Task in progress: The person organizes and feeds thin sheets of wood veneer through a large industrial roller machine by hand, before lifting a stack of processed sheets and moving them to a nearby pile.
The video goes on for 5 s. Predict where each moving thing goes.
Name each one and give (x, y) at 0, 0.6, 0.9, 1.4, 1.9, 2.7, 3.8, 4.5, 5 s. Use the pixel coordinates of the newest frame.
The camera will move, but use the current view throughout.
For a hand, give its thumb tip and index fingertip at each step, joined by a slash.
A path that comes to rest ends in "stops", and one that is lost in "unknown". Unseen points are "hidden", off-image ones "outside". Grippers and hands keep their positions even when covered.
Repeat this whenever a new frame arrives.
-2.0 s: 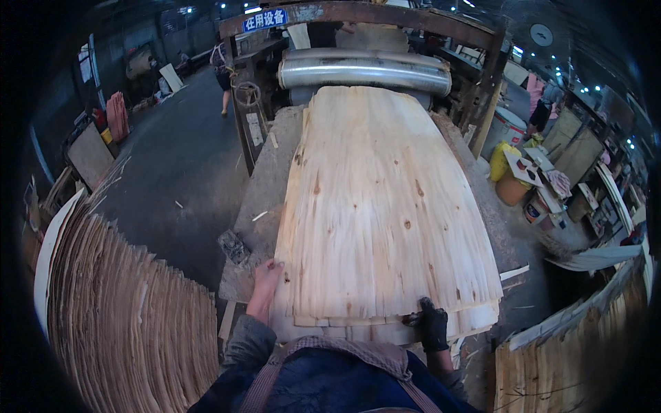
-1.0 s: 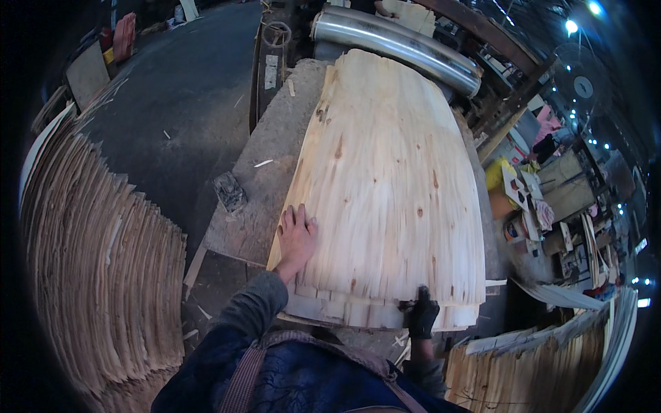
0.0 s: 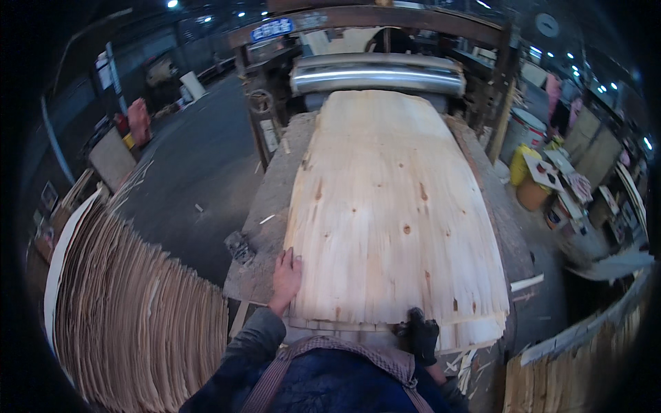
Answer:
wood veneer sheet: (387, 196) (332, 205) (323, 208) (324, 212) (339, 206) (404, 191) (380, 193) (384, 194) (373, 194)
right hand: (408, 324)/(412, 311) (416, 315)/(420, 305) (409, 306)/(413, 295) (406, 299)/(408, 285) (418, 315)/(421, 300) (398, 334)/(408, 316) (411, 329)/(413, 312) (408, 324)/(411, 317) (409, 327)/(414, 318)

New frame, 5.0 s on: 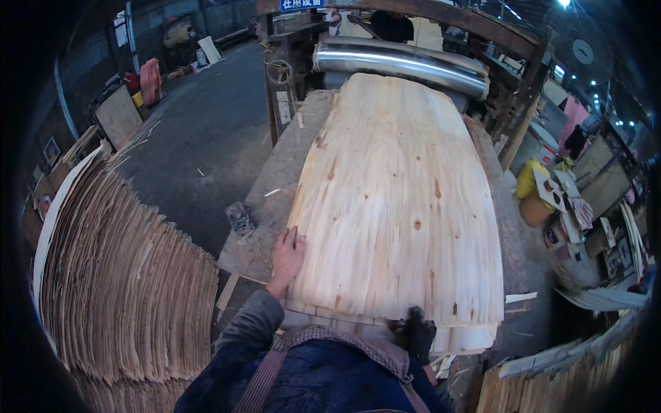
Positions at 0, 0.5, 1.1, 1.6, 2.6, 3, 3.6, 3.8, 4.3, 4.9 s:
wood veneer sheet: (399, 186) (401, 188) (396, 193) (370, 195) (397, 153) (394, 131) (382, 92) (382, 92) hidden hidden
wood veneer sheet: hidden hidden hidden (364, 316) (364, 316) (364, 316) (389, 199) (386, 197) (384, 185) (374, 164)
right hand: (403, 323)/(409, 314) (405, 321)/(410, 312) (410, 317)/(409, 314) (425, 304)/(417, 315) (423, 239)/(415, 244) (420, 190)/(414, 192) (379, 259)/(371, 251) (388, 312)/(377, 310) (436, 302)/(416, 314) (430, 271)/(412, 280)

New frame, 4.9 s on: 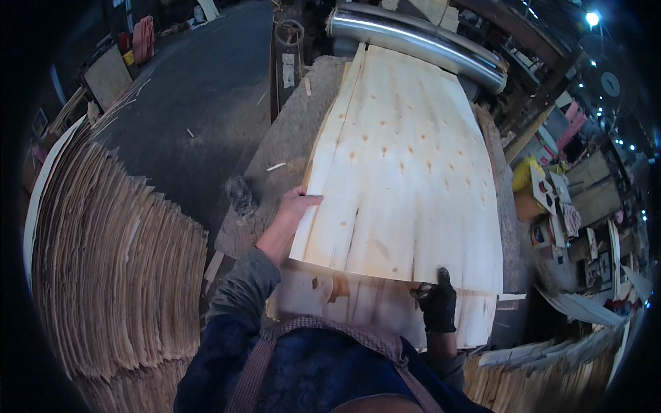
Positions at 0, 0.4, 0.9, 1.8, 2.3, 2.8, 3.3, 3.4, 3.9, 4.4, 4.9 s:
wood veneer sheet: (405, 155) (405, 121) (410, 87) hidden hidden hidden hidden hidden hidden hidden hidden
wood veneer sheet: (367, 305) (367, 305) (367, 305) (408, 198) (440, 131) (447, 89) (447, 89) (447, 89) hidden hidden hidden
wood veneer sheet: hidden hidden hidden hidden (384, 260) (408, 207) (416, 209) (417, 205) (440, 138) (450, 97) (450, 97)
wood veneer sheet: hidden hidden hidden hidden hidden hidden hidden hidden (377, 258) (408, 214) (411, 216)
left hand: (322, 198)/(317, 196) (326, 150)/(322, 147) (324, 109)/(318, 104) (307, 162)/(307, 154) (312, 198)/(304, 187) (302, 205)/(303, 194) (315, 170)/(322, 160) (304, 173)/(310, 162) (305, 228)/(290, 211) (297, 216)/(300, 209) (297, 178)/(305, 165)
right hand: (445, 271)/(426, 276) (433, 213)/(426, 217) (425, 147)/(414, 149) (401, 336)/(391, 334) (433, 197)/(427, 199) (383, 283)/(375, 268) (429, 322)/(411, 328) (423, 313)/(408, 320) (429, 189)/(420, 192) (388, 266)/(377, 257) (408, 329)/(393, 334)

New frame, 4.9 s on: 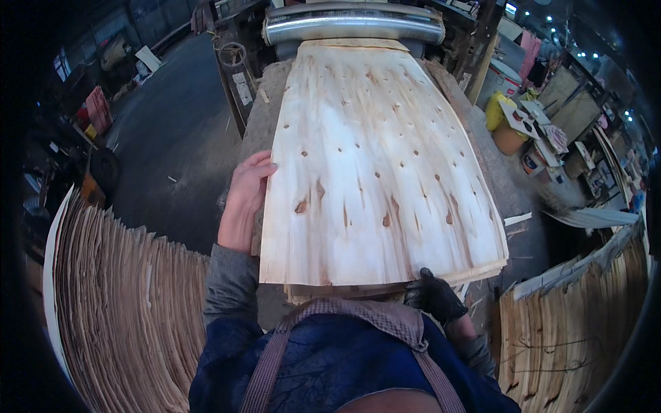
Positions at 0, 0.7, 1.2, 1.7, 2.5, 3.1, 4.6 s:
wood veneer sheet: (372, 153) (378, 85) (375, 48) (375, 48) hidden hidden hidden
wood veneer sheet: hidden (379, 202) (394, 161) (383, 157) (379, 85) (365, 54) hidden
wood veneer sheet: hidden hidden hidden hidden (375, 204) (386, 165) (368, 52)
left hand: (274, 166)/(277, 154) (292, 223)/(275, 208) (294, 208)/(293, 192) (285, 176)/(290, 155) (299, 217)/(283, 209) (306, 199)/(303, 176) (290, 204)/(289, 188)
right hand: (422, 272)/(411, 282) (382, 128)/(373, 130) (396, 235)/(380, 235) (437, 272)/(430, 280) (388, 125)/(382, 125) (410, 262)/(396, 263) (406, 257)/(391, 255)

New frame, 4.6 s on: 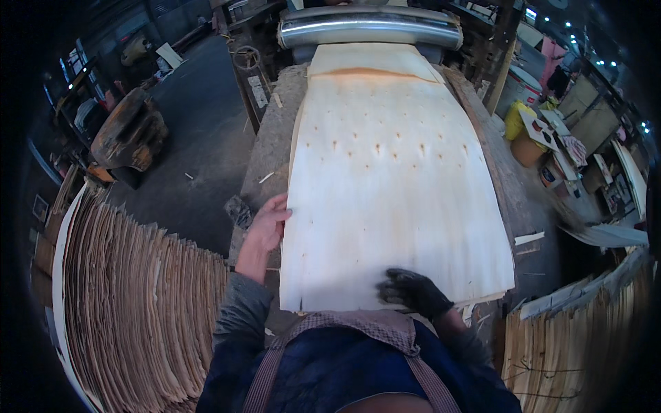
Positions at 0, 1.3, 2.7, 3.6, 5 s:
wood veneer sheet: (390, 181) (392, 80) hidden hidden hidden
wood veneer sheet: hidden (386, 196) (386, 95) (358, 53) hidden
wood veneer sheet: hidden hidden (383, 217) (380, 180) (365, 116)
left hand: (290, 213)/(291, 196) (308, 231)/(300, 221) (303, 237)/(292, 224) (282, 224)/(278, 214) (286, 271)/(282, 258)
right hand: (403, 275)/(389, 272) (388, 171)/(378, 168) (403, 145)/(394, 145) (413, 307)/(402, 310) (384, 287)/(372, 279)

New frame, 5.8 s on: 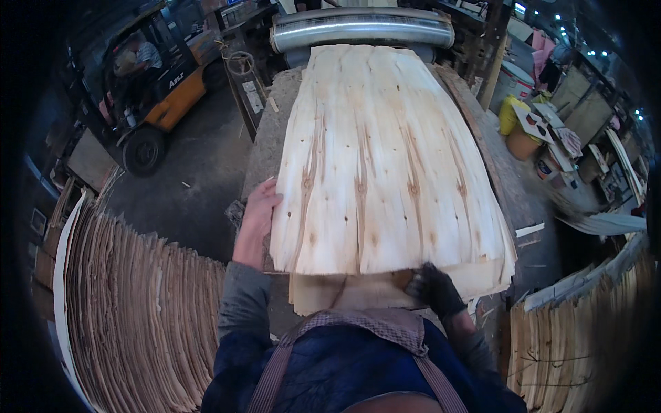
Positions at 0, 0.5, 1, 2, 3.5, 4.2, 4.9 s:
wood veneer sheet: (382, 153) (389, 80) (348, 45) hidden hidden hidden hidden
wood veneer sheet: hidden (401, 191) (379, 150) (393, 52) (358, 17) hidden hidden
wood veneer sheet: hidden hidden hidden (386, 240) (381, 104) (387, 67) (361, 33)
wood veneer sheet: hidden hidden hidden hidden hidden (388, 210) (383, 139)
left hand: (283, 196)/(281, 182) (320, 215)/(306, 200) (303, 205)/(301, 195) (289, 176)/(280, 168) (292, 152)/(295, 133) (301, 212)/(288, 200) (293, 196)/(289, 178)
right hand: (427, 265)/(419, 271) (416, 143)/(406, 142) (410, 209)/(397, 209) (432, 199)/(427, 202) (441, 262)/(430, 267) (406, 129)/(399, 135) (411, 222)/(393, 222)

